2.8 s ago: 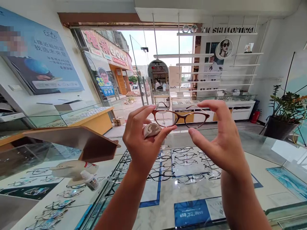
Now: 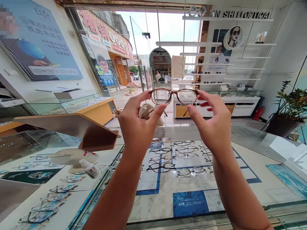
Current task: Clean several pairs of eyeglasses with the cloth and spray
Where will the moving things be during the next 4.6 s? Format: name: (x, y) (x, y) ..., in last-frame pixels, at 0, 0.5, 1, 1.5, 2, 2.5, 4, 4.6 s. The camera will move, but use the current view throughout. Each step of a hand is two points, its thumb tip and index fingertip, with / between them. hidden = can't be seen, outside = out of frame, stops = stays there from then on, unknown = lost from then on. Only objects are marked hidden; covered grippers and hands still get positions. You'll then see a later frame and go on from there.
beige cleaning cloth: (146, 112) (145, 112) (144, 113) (144, 113) (148, 113) (153, 114) stops
left hand: (165, 106)/(154, 92) (165, 104)/(153, 91) (165, 104)/(152, 91) (166, 105)/(153, 90) (166, 104)/(156, 93) (170, 106)/(160, 95) (171, 109)/(150, 98) (171, 106)/(157, 96)
right hand: (190, 107)/(194, 91) (188, 108)/(192, 93) (188, 108)/(191, 94) (188, 108)/(191, 94) (191, 108)/(198, 87) (191, 109)/(199, 84) (190, 109)/(193, 95) (191, 109)/(200, 87)

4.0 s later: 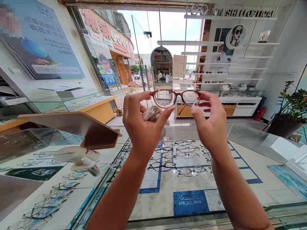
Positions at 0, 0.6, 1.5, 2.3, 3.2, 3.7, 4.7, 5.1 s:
beige cleaning cloth: (153, 114) (155, 113) (153, 113) (154, 115) (159, 117) (160, 116) (158, 117) (157, 116)
left hand: (174, 108)/(153, 96) (173, 105)/(159, 95) (171, 105)/(149, 91) (175, 110)/(150, 91) (179, 110)/(155, 92) (176, 107)/(158, 92) (177, 107)/(154, 91) (177, 109)/(152, 92)
right hand: (193, 108)/(196, 95) (194, 108)/(204, 86) (197, 105)/(200, 87) (210, 94)/(204, 95) (210, 92)/(205, 98) (212, 92)/(208, 98) (207, 94)/(203, 100) (208, 95)/(203, 99)

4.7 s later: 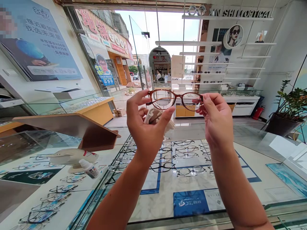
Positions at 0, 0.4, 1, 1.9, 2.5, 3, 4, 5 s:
brown-framed eyeglasses: (176, 100) (175, 100) (174, 101) (176, 103) (186, 150) (190, 160) hidden hidden
clear-framed eyeglasses: hidden hidden hidden hidden hidden hidden (186, 147) (173, 142)
beige cleaning cloth: (155, 118) (154, 117) (152, 119) (167, 133) (154, 152) (153, 149) (153, 148) (164, 159)
left hand: (174, 108)/(151, 92) (174, 109)/(149, 93) (172, 108)/(145, 94) (172, 103)/(183, 115) (158, 129)/(165, 137) (156, 130)/(161, 137) (158, 132)/(161, 137) (173, 142)/(171, 144)
right hand: (204, 95)/(201, 100) (204, 95)/(200, 99) (205, 94)/(201, 99) (180, 116)/(182, 116) (193, 154)/(192, 155) (193, 161)/(192, 164) (192, 154)/(190, 154) (178, 144)/(172, 145)

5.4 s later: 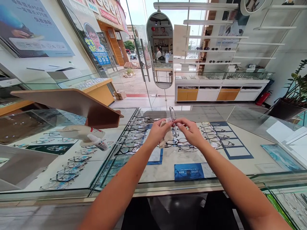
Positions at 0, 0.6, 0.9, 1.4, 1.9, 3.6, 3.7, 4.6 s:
clear-framed eyeglasses: (174, 121) (177, 122) (175, 123) (185, 118) (187, 116) (177, 126) (178, 125) (205, 114)
beige cleaning cloth: (165, 134) (165, 130) (155, 120) (155, 121) (171, 131) (171, 137) (171, 136) (169, 125)
left hand: (174, 122)/(172, 124) (172, 121)/(170, 125) (158, 117)/(161, 117) (161, 116)/(160, 112) (180, 130)/(180, 127) (177, 124)/(177, 126) (176, 122)/(177, 126) (162, 115)/(157, 111)
right hand: (178, 124)/(172, 125) (178, 123)/(180, 125) (179, 126)/(181, 128) (185, 118)/(189, 121) (188, 115)/(191, 117) (186, 128)/(185, 131) (187, 126)/(186, 130) (207, 110)/(205, 114)

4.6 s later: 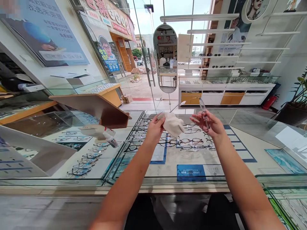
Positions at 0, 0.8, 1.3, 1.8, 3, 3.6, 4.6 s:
clear-framed eyeglasses: (204, 115) (206, 114) (204, 115) (207, 112) (187, 117) (187, 117) (193, 117)
beige cleaning cloth: (173, 125) (69, 176) (86, 172) stops
small white spray bottle: (110, 139) (110, 139) (110, 139) (110, 139) (171, 119) (173, 121) (117, 120)
left hand: (166, 116)/(162, 113) (76, 158)/(72, 154) (86, 166)/(85, 157) (106, 147)/(100, 140) (169, 112)/(173, 121) (177, 118)/(174, 124) (124, 122)/(122, 119)
right hand: (206, 112)/(205, 116) (207, 112)/(206, 114) (206, 113)/(206, 116) (208, 111)/(209, 112) (187, 118)/(189, 121) (188, 118)/(190, 121) (195, 113)/(196, 114)

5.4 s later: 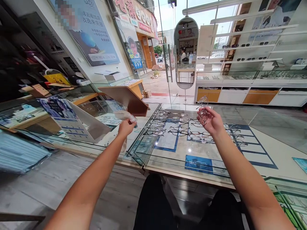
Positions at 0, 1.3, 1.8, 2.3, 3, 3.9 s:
clear-framed eyeglasses: (203, 111) (201, 112) (201, 112) (202, 111) (207, 107) (201, 108)
beige cleaning cloth: (120, 144) (118, 145) (115, 145) (144, 135) (199, 116) (195, 121)
left hand: (136, 123)/(134, 123) (120, 140)/(114, 138) (120, 135)/(112, 136) unknown
right hand: (205, 108)/(206, 108) (203, 109)/(204, 110) (203, 109)/(205, 110) (204, 108)/(206, 109) (209, 103)/(208, 107) (199, 108)/(199, 111)

